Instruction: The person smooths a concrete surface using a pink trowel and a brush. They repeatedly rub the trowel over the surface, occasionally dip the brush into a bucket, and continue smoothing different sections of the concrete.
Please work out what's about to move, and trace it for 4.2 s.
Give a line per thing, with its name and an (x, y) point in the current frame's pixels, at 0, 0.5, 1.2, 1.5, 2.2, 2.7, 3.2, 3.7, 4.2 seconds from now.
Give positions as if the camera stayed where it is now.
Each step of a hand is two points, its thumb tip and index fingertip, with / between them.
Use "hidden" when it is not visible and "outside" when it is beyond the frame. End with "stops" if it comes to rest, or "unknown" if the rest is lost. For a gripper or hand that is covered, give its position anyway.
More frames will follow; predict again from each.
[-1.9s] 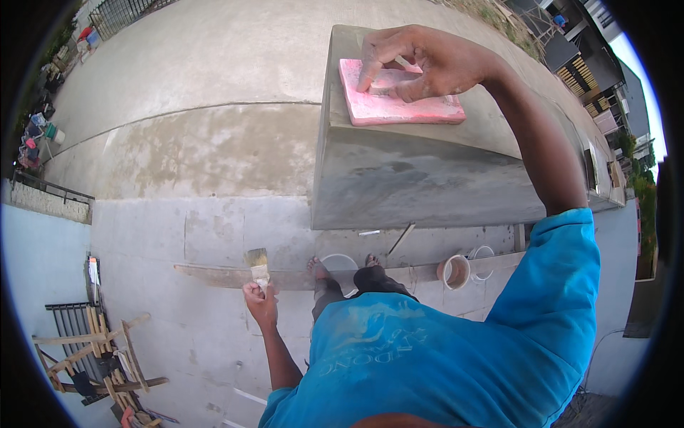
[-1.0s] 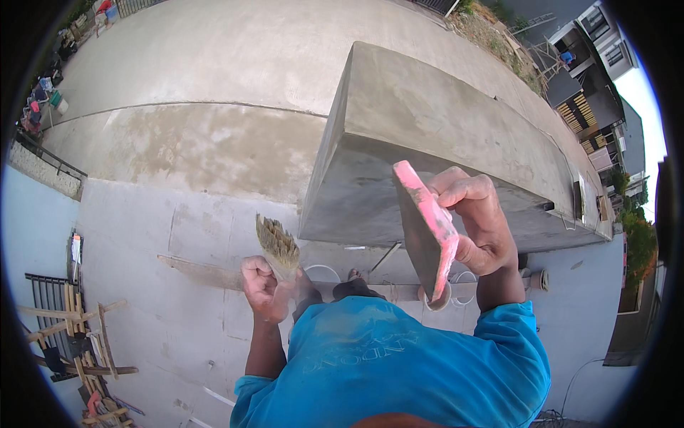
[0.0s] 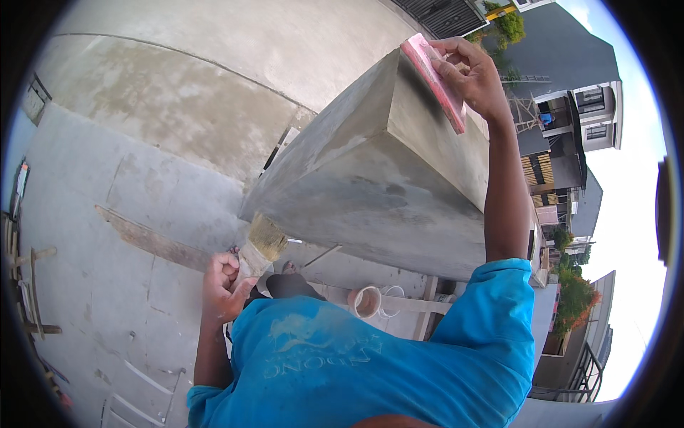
pink trowel: (434, 82) (447, 121) (333, 275) (255, 275) (210, 242) (211, 229) (219, 195) (247, 132) (343, 56)
paint brush with orange-tipped handle: (254, 257) (235, 243) (269, 177) (271, 201) (309, 204) (259, 195) (257, 220) (322, 257) (326, 261)
left hand: (251, 279)/(234, 262) (234, 267)/(218, 253) (257, 273)/(265, 252) (218, 253)/(252, 236) (196, 261)/(211, 235) (198, 237)/(201, 213) (216, 208)/(209, 184) (213, 133)/(219, 110) (350, 32)/(351, 25)
right hand: (433, 65)/(427, 47) (449, 110)/(442, 92) (363, 274)/(337, 227) (290, 267)/(268, 230) (299, 230)/(296, 204) (273, 239)/(268, 197) (285, 251)/(275, 215) (328, 275)/(327, 252) (331, 277)/(333, 254)

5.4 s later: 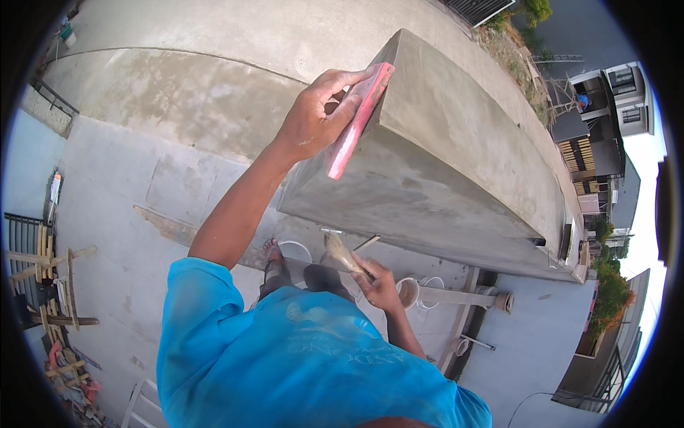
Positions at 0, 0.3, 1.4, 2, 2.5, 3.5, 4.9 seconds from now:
pink trowel: (359, 120) (299, 132) (332, 159) (396, 59) (367, 73) (372, 101) (359, 152)
paint brush with orange-tipped handle: (346, 258) (346, 252) (341, 256) (343, 258) (344, 257) (343, 262) (406, 250)
left hand: (353, 102)/(364, 80) (296, 121)/(301, 96) (314, 167)/(335, 150) (381, 48)/(394, 25) (355, 67)/(367, 44) (352, 111)/(372, 88) (359, 162)/(355, 143)
right hand: (352, 275)/(353, 252) (354, 271)/(353, 248) (350, 273)/(348, 250) (351, 275)/(349, 254) (352, 274)/(349, 252) (350, 278)/(346, 257) (401, 269)/(407, 251)

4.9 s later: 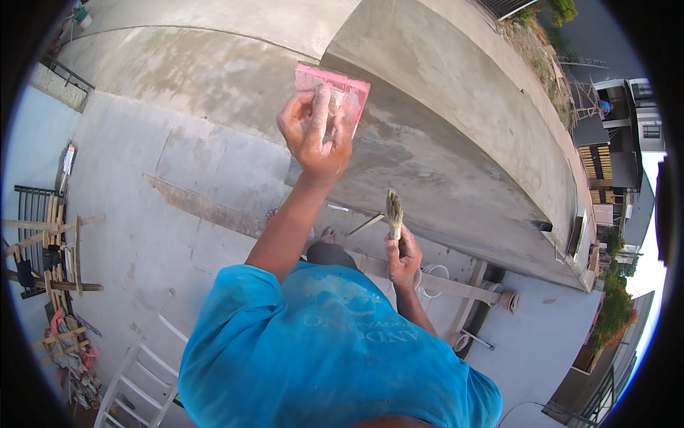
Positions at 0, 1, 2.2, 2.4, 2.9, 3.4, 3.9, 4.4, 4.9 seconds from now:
pink trowel: (332, 102) (299, 196) (388, 233) (386, 243) (393, 259) (402, 265) stops
paint brush with orange-tipped handle: (395, 221) (374, 226) (387, 320) (388, 308) (401, 282) (403, 283) stops
left hand: (335, 114)/(325, 91) (265, 189)/(289, 176) (396, 221)/(390, 230) (393, 233)/(388, 240) (397, 252)/(393, 255) (408, 264)/(404, 264) stops
right hand: (388, 241)/(396, 222) (372, 249)/(378, 241) (391, 322)/(387, 322) (391, 312)/(388, 312) (402, 282)/(399, 284) (402, 284)/(401, 285) (412, 282)/(414, 284) (407, 282)/(408, 285) (408, 282)/(408, 283)

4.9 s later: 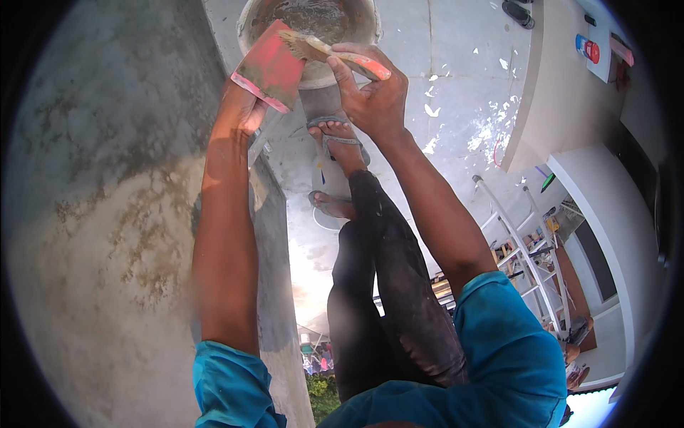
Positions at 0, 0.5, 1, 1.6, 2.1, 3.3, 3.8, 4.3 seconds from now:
pink trowel: (271, 66) (268, 58) (265, 66) (279, 78) (281, 83) (263, 61) (250, 53) (247, 65)
paint brush with orange-tipped handle: (329, 52) (337, 66) (322, 11) (325, 52) (336, 23) (347, 22) (346, 25) (331, 53)
left hand: (264, 53)/(272, 49) (259, 46)/(273, 37) (250, 59)/(262, 53) (269, 60)/(281, 57) (270, 64)/(274, 53) (246, 69)/(251, 63) (263, 60)/(247, 46) (253, 72)/(236, 58)
right hand: (331, 57)/(336, 48) (347, 69)/(352, 57) (327, 14)/(327, 10) (328, 59)/(330, 46) (346, 32)/(341, 27) (340, 15)/(341, 18) (336, 26)/(339, 24) (330, 63)/(336, 55)

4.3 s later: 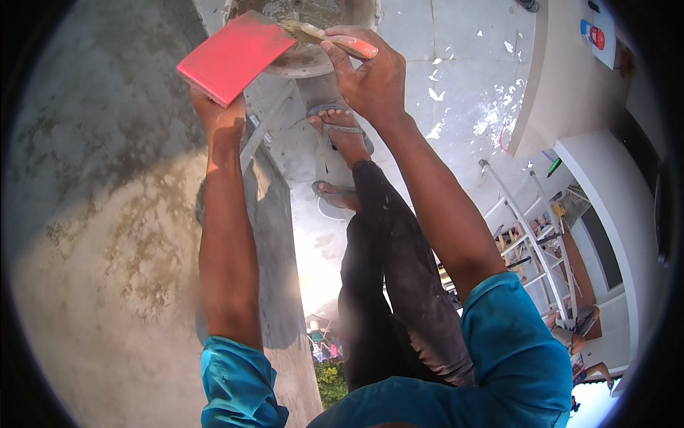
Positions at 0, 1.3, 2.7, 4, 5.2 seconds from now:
pink trowel: (236, 58) (232, 57) (269, 95) (218, 62) (236, 97)
paint brush with orange-tipped handle: (326, 37) (302, 82) (343, 106) (321, 45) (312, 38)
left hand: (243, 65)/(223, 52) (240, 70)/(221, 59) (267, 99)/(259, 84) (231, 64)/(208, 56) (199, 118)/(211, 98)
right hand: (325, 48)/(331, 39) (310, 86)/(314, 70) (373, 112)/(370, 85) (311, 69)/(318, 52) (326, 58)/(320, 45)

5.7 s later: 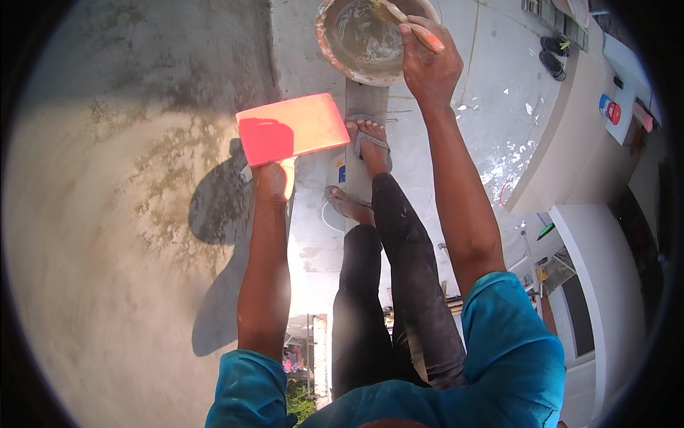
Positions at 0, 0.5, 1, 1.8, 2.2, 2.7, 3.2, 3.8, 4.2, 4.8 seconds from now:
pink trowel: (292, 128) (290, 258) (285, 417) outside outside outside outside outside outside outside
paint brush with orange-tipped handle: (404, 21) (427, 59) outside outside outside outside outside outside (342, 407) (341, 406)
left hand: (274, 141)/(268, 122) (287, 276)/(268, 240) (267, 418)/(250, 401) outside outside outside outside outside/(320, 427) (335, 408)/(332, 404) (334, 408)/(332, 404)
right hand: (403, 27)/(407, 22) (448, 65)/(448, 61) outside outside outside outside outside outside outside outside

